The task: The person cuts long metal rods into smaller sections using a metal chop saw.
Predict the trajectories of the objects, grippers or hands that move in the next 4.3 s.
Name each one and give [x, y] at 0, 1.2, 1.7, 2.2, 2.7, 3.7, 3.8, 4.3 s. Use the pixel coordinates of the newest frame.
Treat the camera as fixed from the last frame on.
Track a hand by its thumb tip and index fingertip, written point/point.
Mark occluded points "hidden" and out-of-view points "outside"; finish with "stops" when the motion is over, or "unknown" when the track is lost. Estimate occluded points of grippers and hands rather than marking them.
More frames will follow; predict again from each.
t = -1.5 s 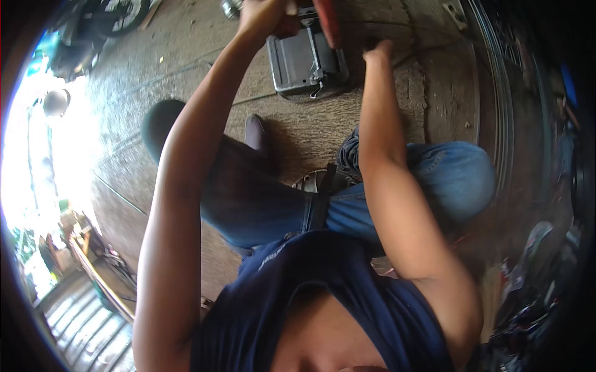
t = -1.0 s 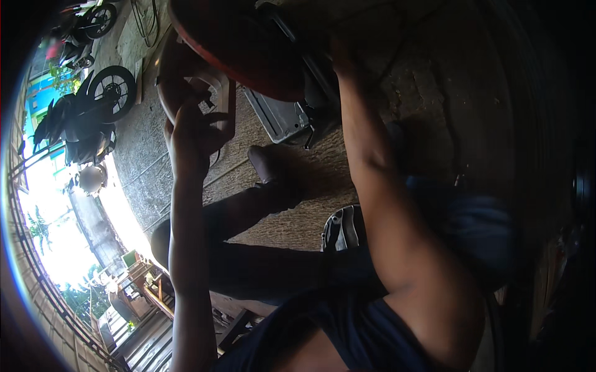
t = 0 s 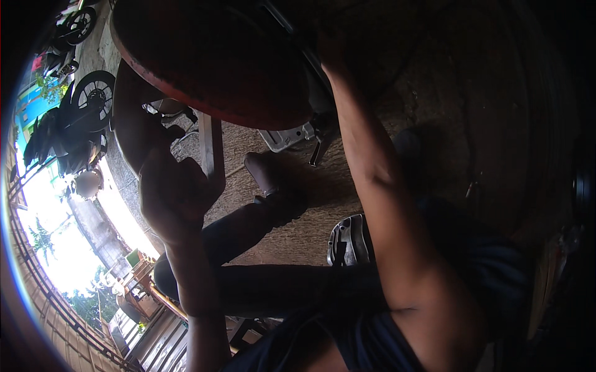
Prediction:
red metal chop saw: [207, 74] [207, 75] [212, 74] [221, 105] [214, 108] [220, 124] [219, 123] [226, 128]
vise screw crank handle: [317, 153] [317, 153] [317, 153] [317, 153] [325, 139] [323, 149] [321, 146] [323, 143]
left hand: [199, 151]/[180, 177] [190, 156]/[183, 166] [189, 157]/[178, 145] [179, 117]/[184, 107] [165, 98]/[180, 81] [162, 107]/[181, 83] [162, 108]/[182, 86] [161, 108]/[183, 90]
right hand: [315, 21]/[313, 19] [315, 21]/[312, 20] [317, 19]/[313, 17] [332, 97]/[333, 89] [339, 117]/[345, 113] [319, 131]/[333, 116] [331, 117]/[335, 113] [341, 116]/[330, 115]

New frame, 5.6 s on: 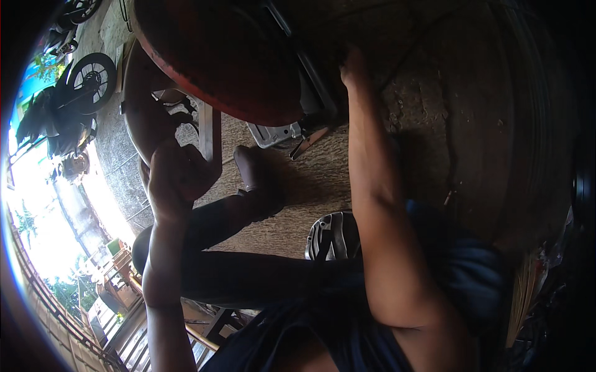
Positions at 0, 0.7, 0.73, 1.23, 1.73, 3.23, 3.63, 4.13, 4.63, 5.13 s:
red metal chop saw: [214, 70] [217, 109] [218, 110] [223, 109] [220, 115] [214, 66] [216, 84] [217, 121] [205, 91] [199, 44]
vise screw crank handle: [305, 144] [305, 144] [305, 144] [296, 145] [304, 141] [302, 144] [301, 144] [297, 148] [293, 154] [293, 154]
long thin metal rod: [350, 56] [335, 21] stops
left hand: [168, 148]/[168, 135] [157, 92]/[163, 75] [158, 92]/[163, 74] [160, 90]/[168, 67] [161, 90]/[170, 68] [177, 131]/[165, 121] [162, 114]/[176, 104] [162, 101]/[163, 79] [169, 80]/[185, 73] [105, 27]/[132, 25]
right hand: [339, 44]/[336, 46] [312, 139]/[324, 127] [307, 141]/[324, 128] [293, 136]/[313, 134] [328, 117]/[314, 122] [303, 137]/[313, 121] [292, 137]/[316, 126] [301, 138]/[316, 129] [315, 137]/[331, 124] outside

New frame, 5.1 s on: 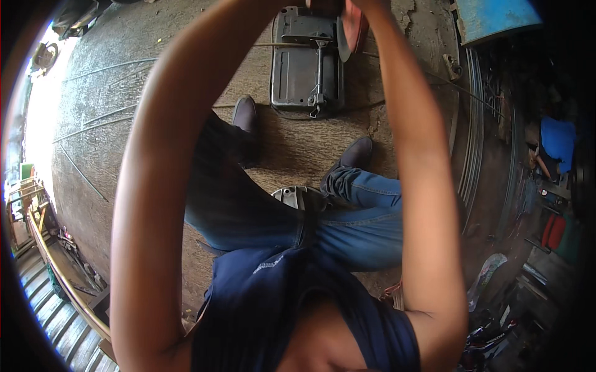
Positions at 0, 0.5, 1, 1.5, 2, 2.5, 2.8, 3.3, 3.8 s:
red metal chop saw: [343, 14] [353, 21] [353, 21] [352, 22] [351, 23] [343, 24] [340, 25] [333, 23] [333, 27]
left hand: outside outside outside outside outside outside outside [336, 4]/[319, 13] [336, 14]/[315, 21]

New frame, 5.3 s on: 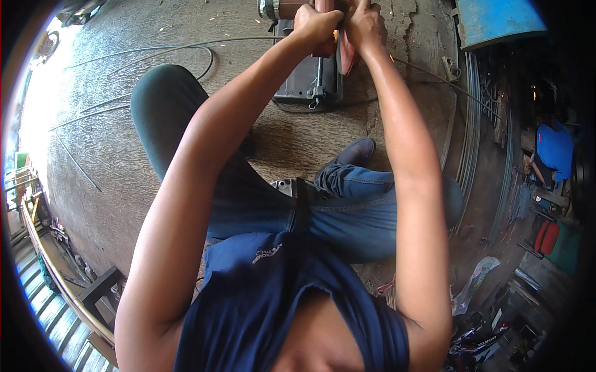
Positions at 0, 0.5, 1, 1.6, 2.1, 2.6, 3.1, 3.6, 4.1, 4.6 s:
left hand: [337, 14]/[320, 18] [340, 13]/[331, 19] [340, 16]/[316, 17] [339, 17]/[316, 20] [338, 24]/[318, 22] [337, 21]/[320, 26] [337, 23]/[321, 29] [338, 26]/[322, 31] [337, 25]/[320, 32] [340, 23]/[329, 27]

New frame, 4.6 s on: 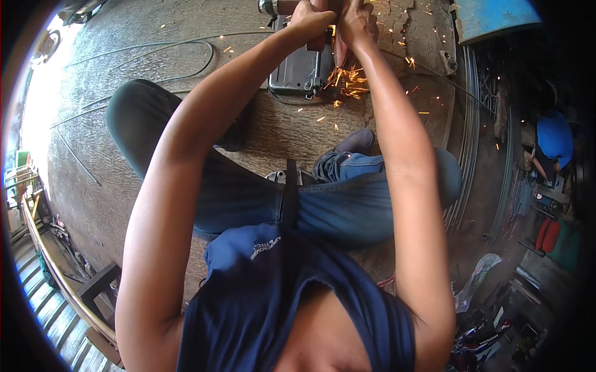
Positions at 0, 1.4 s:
red metal chop saw: [331, 23] [340, 15]
left hand: [335, 13]/[324, 18] outside
right hand: [342, 9]/outside outside

